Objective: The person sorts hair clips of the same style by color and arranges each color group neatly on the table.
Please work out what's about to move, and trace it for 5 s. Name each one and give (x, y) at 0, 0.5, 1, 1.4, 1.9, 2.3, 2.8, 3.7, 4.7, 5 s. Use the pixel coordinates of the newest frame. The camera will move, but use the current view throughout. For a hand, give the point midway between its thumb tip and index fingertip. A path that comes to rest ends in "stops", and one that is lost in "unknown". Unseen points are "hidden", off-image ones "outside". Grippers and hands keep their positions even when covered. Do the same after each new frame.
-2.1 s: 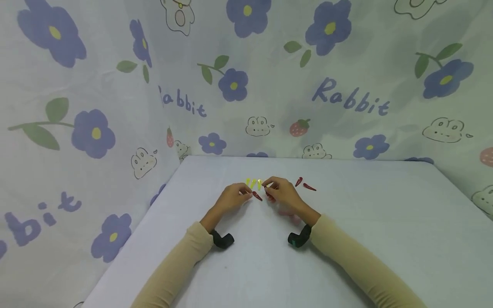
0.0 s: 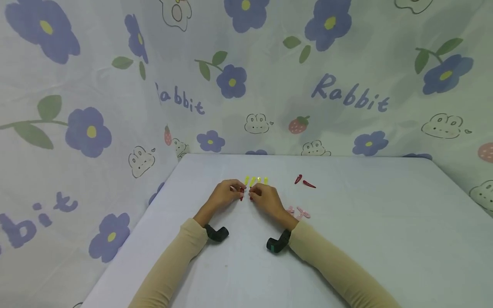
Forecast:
right hand: (245, 195) (245, 196) (243, 200) (242, 202) (243, 197) (243, 196) (243, 196) (281, 183) (307, 179) (306, 184)

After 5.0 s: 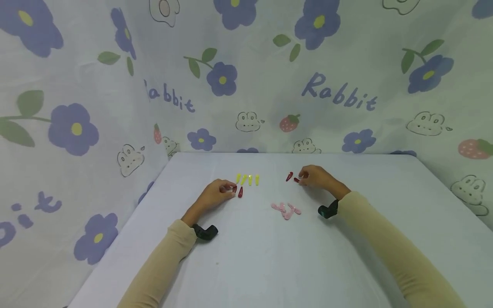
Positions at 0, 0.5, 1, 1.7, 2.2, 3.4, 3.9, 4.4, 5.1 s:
red hair clip: (298, 181) (298, 182) (298, 176) (299, 169) (283, 173) (252, 185) (251, 189) stops
right hand: (297, 182) (300, 185) (299, 176) (295, 161) (278, 165) (245, 185) (244, 190) stops

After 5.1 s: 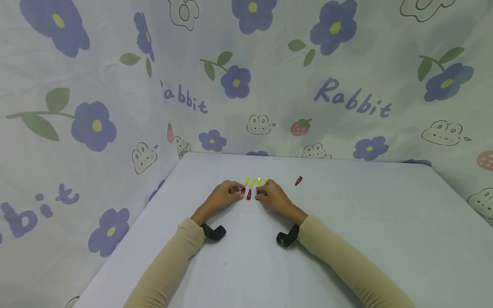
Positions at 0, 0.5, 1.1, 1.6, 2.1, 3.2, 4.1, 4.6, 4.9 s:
red hair clip: (298, 181) (298, 181) (298, 181) (298, 181) (299, 181) (302, 177) (293, 176) (277, 186) (269, 190)
right hand: (251, 194) (251, 195) (250, 192) (277, 173) (299, 176) (297, 180) (289, 174) (271, 184) (264, 187)

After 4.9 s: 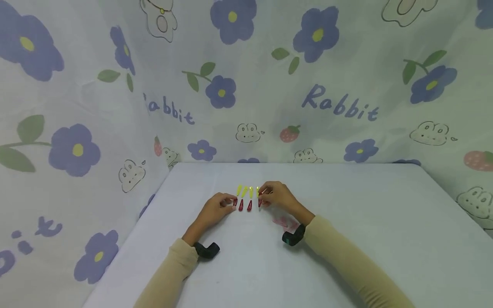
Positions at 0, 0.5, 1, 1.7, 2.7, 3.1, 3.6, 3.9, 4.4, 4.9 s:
left hand: (231, 204) (231, 204) (231, 204) (230, 204) (230, 204) (229, 202) (231, 201) (250, 206) (272, 215) (273, 220)
right hand: (255, 197) (254, 202) (253, 204) (252, 205) (252, 203) (256, 199) (283, 199) (291, 207) (293, 218) (295, 223)

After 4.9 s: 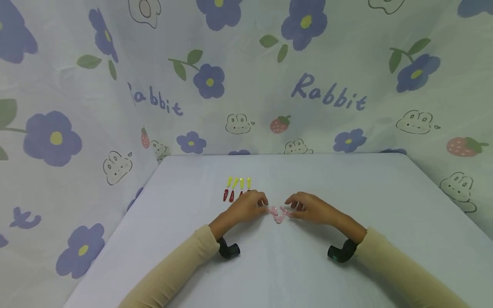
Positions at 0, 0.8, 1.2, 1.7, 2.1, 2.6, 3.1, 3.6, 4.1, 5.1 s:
pink hair clip: (270, 211) (271, 211) (271, 211) (266, 214) (255, 211) (230, 206) (216, 209) stops
pink hair clip: (288, 212) (287, 213) (285, 212) (288, 199) (279, 196) (262, 203) (242, 209) (234, 212) (230, 213) (230, 212)
left hand: (264, 210) (263, 214) (263, 213) (264, 207) (251, 201) (226, 203) (213, 205) (213, 208) (216, 210) (215, 212)
right hand: (285, 213) (288, 216) (288, 215) (290, 202) (279, 195) (254, 200) (234, 206) (225, 209) (224, 212) (224, 214)

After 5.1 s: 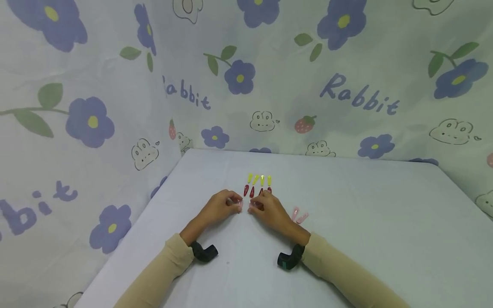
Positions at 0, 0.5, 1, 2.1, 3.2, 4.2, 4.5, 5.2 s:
pink hair clip: (295, 213) (295, 213) (295, 213) hidden (295, 214) (294, 211) (291, 213) (284, 210)
right hand: (245, 208) (243, 208) (244, 207) (252, 194) (293, 212) (289, 214) (288, 211) (278, 204)

